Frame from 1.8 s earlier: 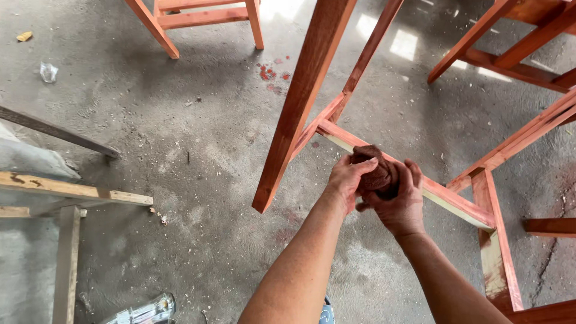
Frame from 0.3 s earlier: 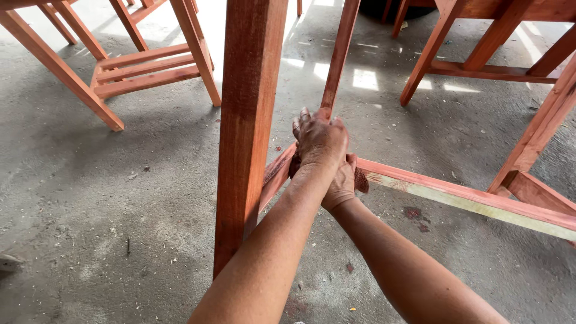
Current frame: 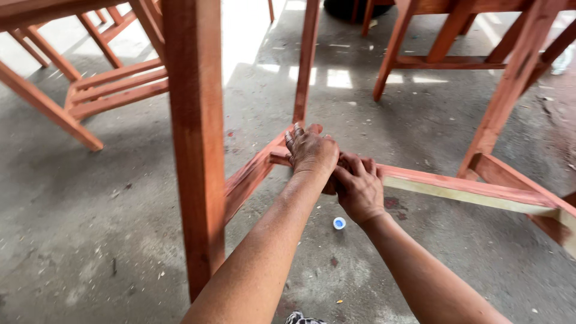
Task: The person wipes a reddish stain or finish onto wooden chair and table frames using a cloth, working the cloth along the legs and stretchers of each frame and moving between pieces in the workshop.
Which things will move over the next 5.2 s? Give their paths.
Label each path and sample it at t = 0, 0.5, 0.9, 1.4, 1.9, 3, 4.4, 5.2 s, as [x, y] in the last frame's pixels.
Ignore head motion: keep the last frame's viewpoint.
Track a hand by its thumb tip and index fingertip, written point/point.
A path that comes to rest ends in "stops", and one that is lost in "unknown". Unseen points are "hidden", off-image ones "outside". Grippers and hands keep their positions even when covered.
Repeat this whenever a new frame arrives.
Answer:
reddish-brown staining cloth: [335, 176] [428, 190] [518, 199] [338, 163] [411, 185] [270, 171] [257, 222] [319, 174]
left hand: [328, 136]/[318, 127] [380, 157]/[368, 148] [378, 153]/[367, 140] [328, 126]/[315, 116] [327, 130]/[317, 122] [304, 128]/[294, 119] [287, 110]/[285, 110] [326, 161]/[301, 137]
right hand: [337, 185]/[329, 165] [432, 200]/[439, 186] [504, 204]/[537, 202] [317, 180]/[326, 157] [423, 205]/[421, 186] [278, 181]/[268, 159] [256, 197]/[261, 188] [323, 169]/[324, 126]

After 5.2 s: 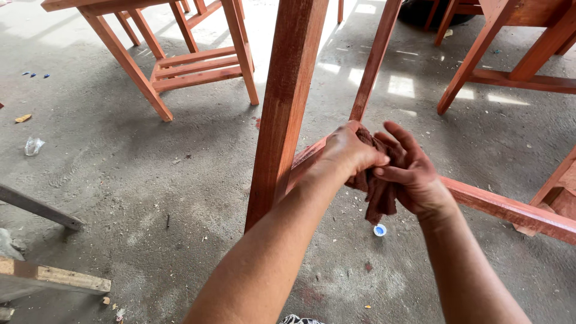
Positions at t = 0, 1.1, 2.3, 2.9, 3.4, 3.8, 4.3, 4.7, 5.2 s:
reddish-brown staining cloth: [375, 176] [321, 187] [303, 186] [298, 193] [291, 203] [316, 195] [292, 208] [291, 207] [294, 200]
left hand: [386, 164]/[362, 137] [334, 201]/[327, 199] [321, 185]/[327, 183] [325, 191]/[316, 186] [290, 191]/[304, 187] [309, 205]/[323, 199] [292, 186]/[296, 190] [297, 191]/[307, 179] [304, 198]/[312, 190]
right hand: [382, 170]/[389, 128] [317, 193]/[313, 182] [296, 188]/[297, 190] [290, 193]/[285, 187] [285, 206]/[279, 190] [312, 172]/[313, 165] [292, 199]/[296, 202] [292, 198]/[291, 195] [296, 187]/[303, 187]

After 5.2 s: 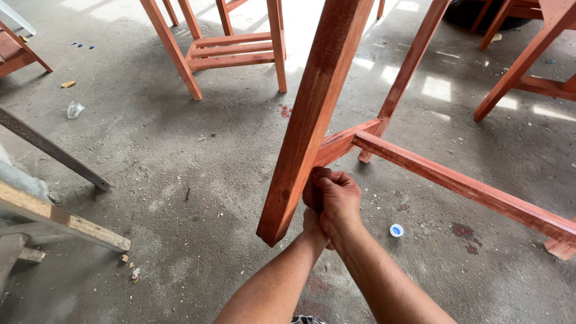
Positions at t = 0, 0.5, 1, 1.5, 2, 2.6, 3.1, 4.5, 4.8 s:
reddish-brown staining cloth: [315, 189] [341, 196] [349, 177] [337, 181] [314, 185] [317, 185] [310, 193] [426, 196] [450, 196]
left hand: [325, 189]/[333, 182] [331, 207]/[335, 205] [347, 191]/[351, 186] [348, 214]/[331, 203] [344, 187]/[335, 182] [349, 195]/[338, 200] [365, 197]/[350, 179] [466, 224]/[449, 209] [481, 175]/[480, 181]
right hand: [319, 176]/[326, 176] [353, 148]/[352, 150] [350, 138]/[358, 124] [340, 157]/[345, 133] [316, 184]/[313, 171] [321, 176]/[320, 168] [313, 188]/[310, 180] [505, 208]/[509, 196] [504, 213]/[498, 199]

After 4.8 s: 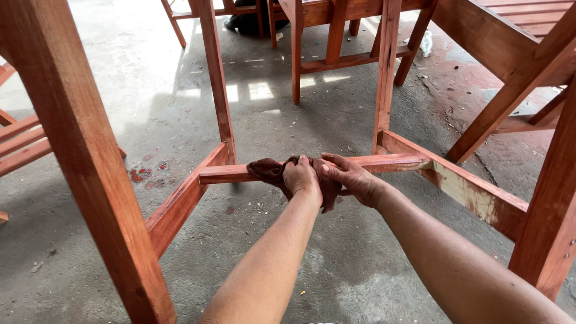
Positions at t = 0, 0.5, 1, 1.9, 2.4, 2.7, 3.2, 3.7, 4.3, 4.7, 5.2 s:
reddish-brown staining cloth: [292, 176] [324, 186] [308, 192] [287, 206] [260, 207] [266, 206] [275, 204] [315, 203] [419, 201] [424, 202] [425, 197]
left hand: [301, 150]/[304, 153] [293, 153]/[276, 165] [272, 162]/[261, 166] [265, 173]/[258, 156] [228, 173]/[202, 159] [228, 174]/[199, 168] [237, 186]/[230, 182] [283, 161]/[286, 159] [420, 157]/[425, 145] [429, 157]/[427, 141] [425, 154]/[421, 156]
right hand: [323, 170]/[321, 159] [322, 199]/[331, 181] [320, 181]/[318, 179] [299, 202]/[295, 200] [274, 208]/[268, 207] [280, 205]/[274, 205] [296, 194]/[288, 199] [338, 196]/[329, 196] [426, 202]/[418, 200] [415, 202]/[405, 202] [427, 201]/[414, 206]

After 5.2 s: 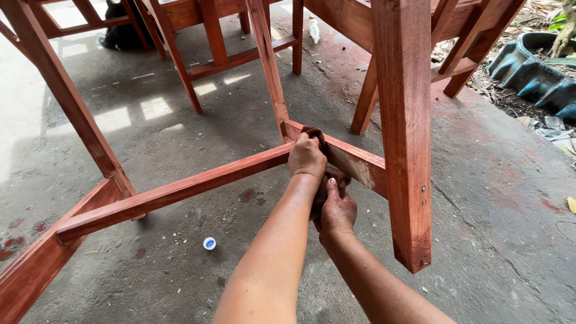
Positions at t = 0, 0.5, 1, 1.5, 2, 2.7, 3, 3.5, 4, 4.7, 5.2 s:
reddish-brown staining cloth: [329, 176] [308, 194] [300, 181] [321, 188] [307, 186] [275, 190] [241, 196] [249, 169] [262, 153] [281, 163] [304, 203]
left hand: [318, 135]/[316, 138] [312, 163]/[317, 159] [277, 132]/[271, 133] [319, 149]/[318, 139] [310, 156]/[320, 148] [268, 168]/[278, 169] [221, 187]/[226, 176] [210, 137]/[194, 127] [229, 137]/[231, 134] [241, 168]/[242, 167] [309, 158]/[315, 155]
right hand: [332, 180]/[324, 187] [324, 182]/[318, 190] [324, 176]/[314, 181] [328, 188]/[320, 194] [315, 182]/[307, 187] [287, 189]/[277, 194] [265, 183]/[257, 186] [253, 166]/[259, 144] [283, 124]/[287, 117] [321, 122]/[321, 122] [308, 210]/[303, 204]

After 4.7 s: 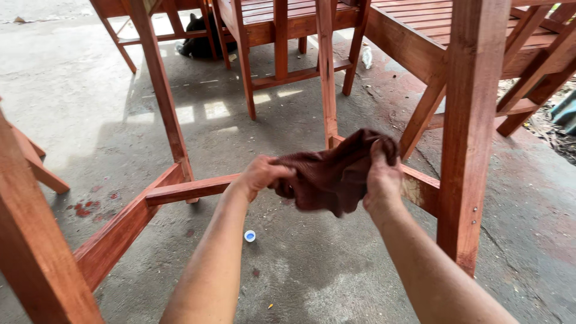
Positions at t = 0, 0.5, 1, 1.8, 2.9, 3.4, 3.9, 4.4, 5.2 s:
reddish-brown staining cloth: [331, 175] [344, 217] [367, 214] [384, 202] [379, 204] [386, 204] [402, 206] [400, 199] [376, 189]
left hand: [294, 173]/[294, 173] [357, 174]/[362, 173] [371, 167]/[368, 159] [386, 171]/[379, 163] [386, 169]/[385, 165] [385, 171]/[380, 168] [405, 189]/[406, 176] [400, 180]/[399, 173] [373, 159]/[367, 155]
right hand: [375, 142]/[374, 142] [346, 224]/[341, 218] [357, 221]/[357, 212] [377, 199]/[379, 200] [360, 205]/[364, 204] [368, 211]/[378, 206] [385, 217]/[389, 216] [385, 215]/[384, 217] [353, 202]/[363, 202]

